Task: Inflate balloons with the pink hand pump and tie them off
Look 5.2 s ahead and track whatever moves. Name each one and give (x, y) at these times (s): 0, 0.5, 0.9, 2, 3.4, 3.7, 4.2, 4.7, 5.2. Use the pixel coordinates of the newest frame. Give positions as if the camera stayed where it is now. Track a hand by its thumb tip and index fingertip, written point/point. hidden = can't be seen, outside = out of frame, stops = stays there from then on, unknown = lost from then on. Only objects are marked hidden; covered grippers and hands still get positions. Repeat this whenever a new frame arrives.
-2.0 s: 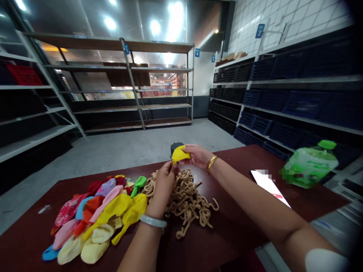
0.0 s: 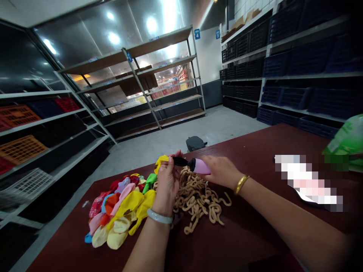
yellow balloon with cartoon print: (161, 162) (155, 163) (116, 172) (140, 164) (106, 171) (135, 157) (140, 152) (151, 162) (104, 168)
pink hand pump: (201, 166) (198, 171) (202, 171) (199, 171) (193, 178) (195, 173) (200, 169) (199, 172) (204, 169)
left hand: (173, 157)/(174, 156) (165, 157)/(167, 159) (133, 157)/(136, 158) (167, 158)/(170, 161) (140, 164)/(148, 166) (165, 159)/(169, 159) (159, 158)/(171, 151) (166, 158)/(171, 158) (132, 158)/(137, 160)
right hand: (203, 174)/(202, 162) (198, 179)/(198, 167) (203, 179)/(200, 168) (200, 181)/(196, 168) (191, 188)/(188, 169) (192, 184)/(191, 168) (195, 181)/(193, 167) (194, 184)/(191, 172) (202, 180)/(202, 168)

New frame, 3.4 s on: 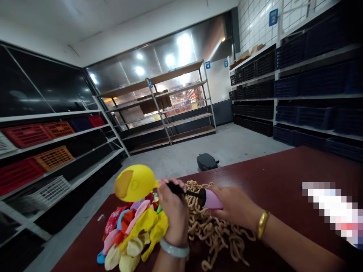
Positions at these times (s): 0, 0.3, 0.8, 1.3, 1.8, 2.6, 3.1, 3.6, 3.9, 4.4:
yellow balloon with cartoon print: (135, 184) (159, 173) (164, 168) (173, 178) (132, 180) (127, 181) (161, 178) (126, 183) (155, 178) (123, 184)
pink hand pump: (212, 199) (213, 193) (219, 190) (219, 193) (223, 190) (220, 194) stops
left hand: (163, 179)/(169, 182) (185, 177)/(188, 176) (181, 176)/(191, 168) (187, 176)/(191, 176) (155, 173)/(159, 175) (153, 174)/(157, 178) (186, 178)/(190, 182) (152, 174)/(155, 178) (181, 177)/(184, 182) (154, 175)/(158, 178)
right hand: (210, 211)/(205, 189) (210, 206)/(209, 188) (215, 203)/(211, 187) (214, 207)/(209, 192) (221, 203)/(220, 189) (217, 207)/(215, 192) (215, 206)/(213, 188) (219, 204)/(216, 190) (215, 207)/(213, 188) (217, 203)/(214, 187)

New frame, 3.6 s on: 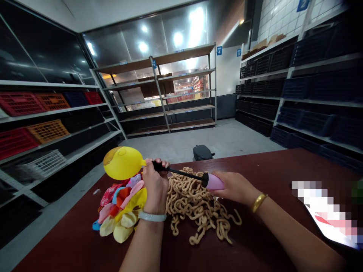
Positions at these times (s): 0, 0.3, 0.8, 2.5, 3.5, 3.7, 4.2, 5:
yellow balloon with cartoon print: (123, 162) (153, 160) (120, 162) hidden (144, 166) (141, 165) (135, 156) (136, 165)
left hand: (150, 157)/(153, 161) (179, 162)/(181, 167) (152, 158)/(155, 161) unknown

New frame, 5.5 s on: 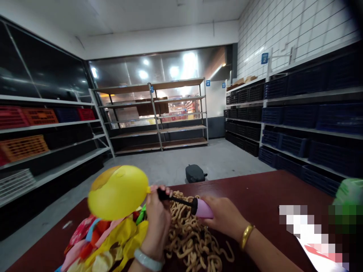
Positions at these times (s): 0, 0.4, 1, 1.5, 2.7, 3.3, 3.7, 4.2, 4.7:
yellow balloon with cartoon print: (119, 192) (134, 195) (139, 182) (94, 190) (103, 201) (118, 187) (99, 198) (138, 184) (108, 194)
left hand: (158, 185)/(157, 190) (171, 189)/(174, 194) (172, 189)/(174, 193) (140, 182)/(141, 187) (143, 185)/(147, 188) (162, 185)/(164, 191) (145, 183)/(147, 187) (173, 188)/(176, 192) (149, 182)/(151, 186)

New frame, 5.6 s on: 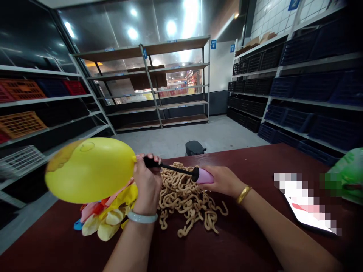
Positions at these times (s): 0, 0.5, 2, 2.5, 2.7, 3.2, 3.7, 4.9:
yellow balloon with cartoon print: (91, 170) (129, 155) (121, 155) (163, 132) (162, 131) (158, 139) (147, 138) (159, 134)
pink hand pump: (204, 176) (201, 177) (212, 169) (231, 168) (239, 175) stops
short tan cord piece: hidden hidden hidden hidden hidden hidden (202, 173) (173, 162)
left hand: (140, 153)/(145, 157) (175, 160)/(177, 164) (158, 155)/(161, 159) (164, 161)/(164, 166) (168, 160)/(167, 164) (167, 155)/(168, 159) (158, 154)/(159, 162) (171, 157)/(170, 162)
right hand: (200, 186)/(199, 170) (195, 189)/(196, 171) (211, 174)/(206, 161) (217, 166)/(216, 158) (207, 172)/(206, 172) (207, 177)/(206, 177) (205, 173)/(207, 176) (180, 162)/(177, 162)

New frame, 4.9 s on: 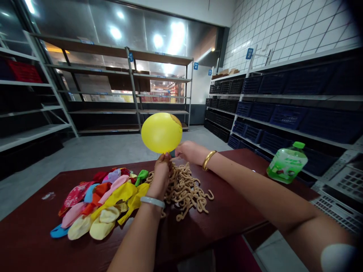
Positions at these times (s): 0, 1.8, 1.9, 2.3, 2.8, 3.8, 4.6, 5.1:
yellow balloon with cartoon print: (162, 133) (173, 137) (178, 136) (181, 138) (181, 140) (183, 134) (182, 131) (180, 134)
short tan cord piece: (173, 157) (173, 157) (174, 159) (181, 160) (185, 164) stops
left hand: (172, 153)/(170, 158) (169, 152)/(170, 159) (172, 153)/(174, 160) (180, 158)/(182, 163) (183, 162)/(186, 164) (186, 162)/(188, 164) stops
right hand: (179, 157)/(177, 158) (174, 159)/(175, 161) (175, 162)/(174, 164) (184, 160)/(184, 160) (187, 159)/(187, 160) stops

